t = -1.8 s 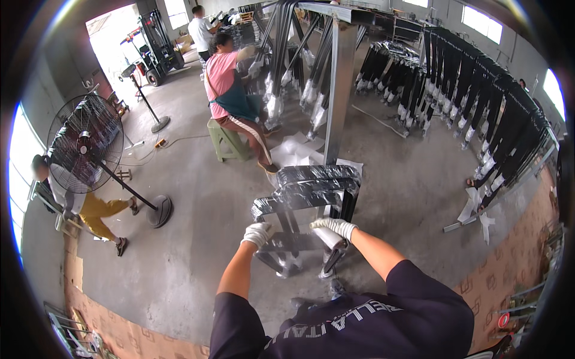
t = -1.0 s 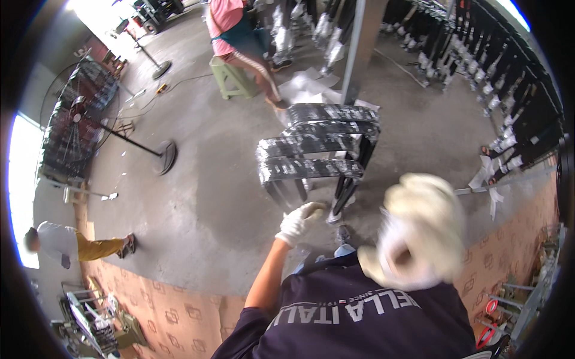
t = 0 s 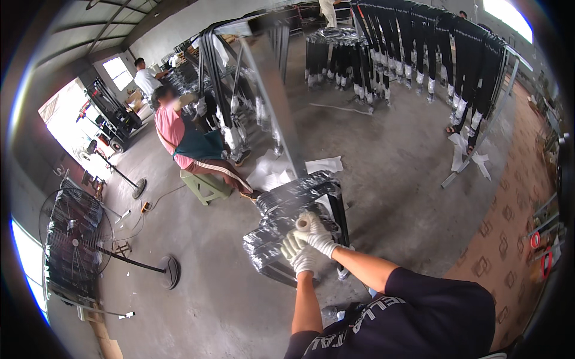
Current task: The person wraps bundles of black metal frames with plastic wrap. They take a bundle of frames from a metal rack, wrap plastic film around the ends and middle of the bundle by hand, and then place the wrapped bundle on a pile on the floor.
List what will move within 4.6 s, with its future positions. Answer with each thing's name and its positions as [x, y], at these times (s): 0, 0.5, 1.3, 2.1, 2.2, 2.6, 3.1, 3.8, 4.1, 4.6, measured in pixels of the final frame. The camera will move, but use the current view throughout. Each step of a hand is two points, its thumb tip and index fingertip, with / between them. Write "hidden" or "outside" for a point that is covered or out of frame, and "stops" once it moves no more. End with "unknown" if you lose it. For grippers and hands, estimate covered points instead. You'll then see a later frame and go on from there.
roll of clear plastic wrap: [305, 225] [365, 230] [368, 103] [286, 27] [284, 26] [291, 27] [309, 24] [301, 58] [304, 57] [287, 110]
bundle of black U-shaped metal frames: [216, 76] [216, 76] [216, 76] [203, 83] [199, 86] [205, 100] [230, 96] [216, 108] [237, 89] [248, 99]
left hand: [312, 244]/[294, 234] [306, 251]/[280, 244] [330, 93]/[323, 90] [242, 22]/[240, 22] [243, 23]/[240, 24] [254, 22]/[250, 27] [281, 19]/[280, 21] [296, 71]/[290, 71] [270, 18]/[255, 26] [270, 9]/[247, 18]
right hand: [296, 232]/[301, 218] [358, 237]/[355, 227] [363, 103]/[357, 99] [283, 17]/[273, 21] [280, 18]/[272, 21] [289, 19]/[280, 21] [311, 19]/[302, 21] [312, 61]/[296, 59] [317, 59]/[301, 56] [273, 105]/[276, 114]

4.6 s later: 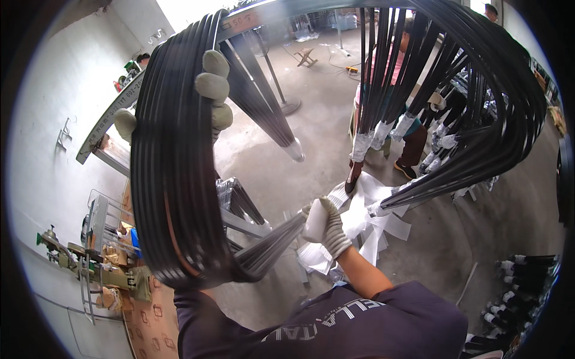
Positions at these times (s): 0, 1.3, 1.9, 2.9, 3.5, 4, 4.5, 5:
roll of clear plastic wrap: [315, 221] [285, 220] [268, 235] [131, 240] [142, 170] [166, 147] [191, 117] [227, 54]
bundle of black U-shaped metal frames: [175, 153] [250, 110] [255, 93] stops
left hand: [117, 116]/[203, 46] [214, 144]/[205, 138] [238, 238]/[225, 211] [133, 245]/[137, 236] [132, 171]/[136, 160] [152, 149]/[164, 147] [183, 117]/[199, 121] [220, 52]/[234, 52]
right hand: [324, 197]/[313, 203] [278, 218]/[284, 191] [263, 238]/[293, 198] [126, 230]/[129, 231] [151, 174]/[148, 177] [180, 146]/[180, 145] [192, 116]/[198, 115] [200, 58]/[212, 59]

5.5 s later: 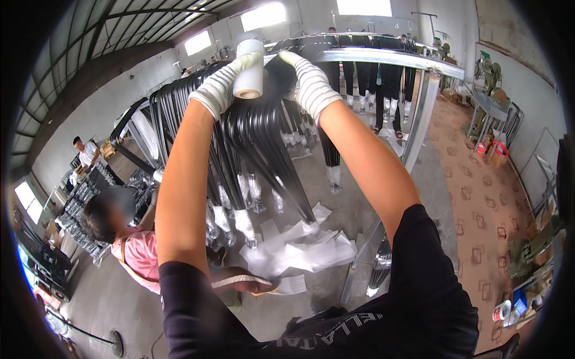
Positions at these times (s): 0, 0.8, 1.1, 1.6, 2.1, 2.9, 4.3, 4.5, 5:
roll of clear plastic wrap: [249, 69] [282, 115] [291, 153] [272, 162] [212, 139] hidden [151, 173] [163, 174] hidden
bundle of black U-shaped metal frames: [270, 103] [323, 114] [325, 110] [324, 114] [266, 112] [268, 86] [131, 107] [131, 113] [153, 133]
left hand: [258, 54]/[258, 61] [279, 109]/[296, 114] [289, 153]/[302, 148] [276, 171]/[276, 147] [202, 146]/[218, 123] [219, 175]/[221, 176] [148, 184]/[148, 152] [158, 179]/[154, 156] [197, 157]/[196, 145]
right hand: [285, 52]/[283, 60] [315, 105]/[311, 94] [318, 127]/[315, 117] [314, 178]/[316, 167] [299, 216]/[300, 208] [338, 200]/[331, 199] [386, 131]/[383, 128] [397, 119]/[395, 116] [422, 94]/[420, 91]

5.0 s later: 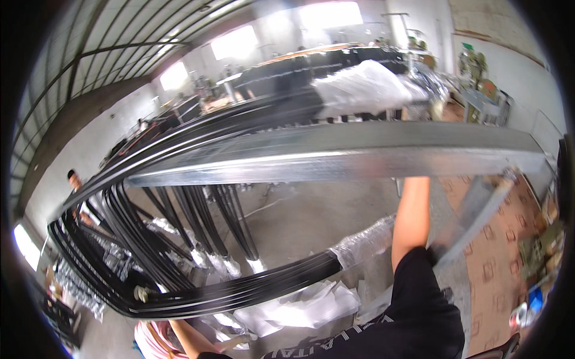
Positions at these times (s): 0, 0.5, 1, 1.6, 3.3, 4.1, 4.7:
bundle of black U-shaped metal frames: [90, 265] [82, 282] [83, 335] hidden outside outside outside
left hand: [139, 299]/[136, 279] [148, 309]/[146, 292] [149, 345]/[146, 330] outside unknown
right hand: [431, 131]/[426, 125] [424, 103]/[417, 95] [380, 163]/[338, 153] [82, 278]/[75, 246] outside outside outside

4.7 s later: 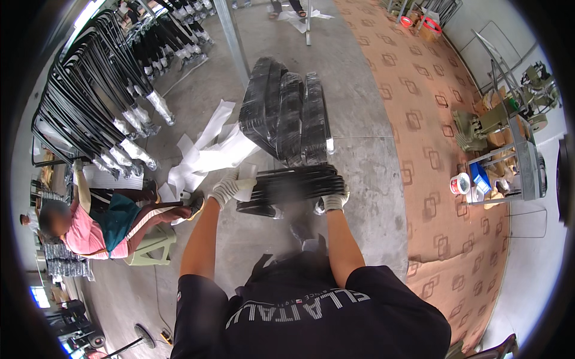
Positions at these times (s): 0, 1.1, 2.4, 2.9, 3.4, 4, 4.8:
roll of clear plastic wrap: [245, 182] [272, 251] [368, 181] [349, 162] [346, 166] [309, 203] [335, 187]
bundle of black U-shaped metal frames: [289, 187] [286, 176] [286, 176] [283, 187] [286, 191] [292, 231] [288, 216]
left hand: [253, 182]/[250, 173] [258, 245]/[255, 241] [340, 206]/[338, 209] [322, 196]/[316, 190] [316, 199]/[312, 192] [330, 224]/[323, 218] [315, 216]/[314, 217]
right hand: [345, 182]/[339, 171] [279, 254]/[262, 232] [365, 175]/[353, 177] [355, 172]/[336, 161] [355, 176]/[334, 166] [314, 206]/[302, 205] [325, 192]/[316, 187]

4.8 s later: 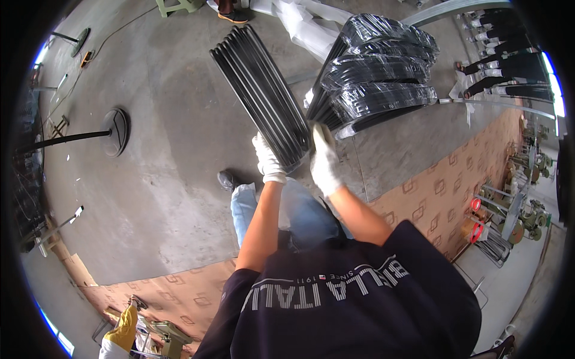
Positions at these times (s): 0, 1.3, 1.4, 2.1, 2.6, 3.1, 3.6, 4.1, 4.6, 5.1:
roll of clear plastic wrap: [316, 144] [282, 168] [280, 169] [265, 179] [248, 178] [229, 180] [215, 192] [210, 188] [268, 200] [270, 167]
bundle of black U-shaped metal frames: [261, 97] [261, 79] [260, 79] [235, 93] [230, 100] [230, 94] [213, 120] [213, 120] [214, 120] [222, 121]
left hand: [269, 131]/[268, 131] [290, 177]/[291, 153] [288, 177]/[287, 154] [271, 189]/[272, 156] [249, 183]/[252, 158] [236, 190]/[239, 166] [221, 199]/[227, 176] [210, 194]/[221, 171] [273, 215]/[265, 190] [287, 173]/[265, 160]
right hand: [307, 132]/[309, 120] [268, 91]/[300, 55] [263, 81]/[293, 57] [243, 94]/[271, 73] [220, 106]/[251, 73] [218, 74]/[261, 51] [228, 95]/[231, 53] [259, 174]/[242, 179] [244, 180]/[237, 179] [271, 170]/[263, 145]

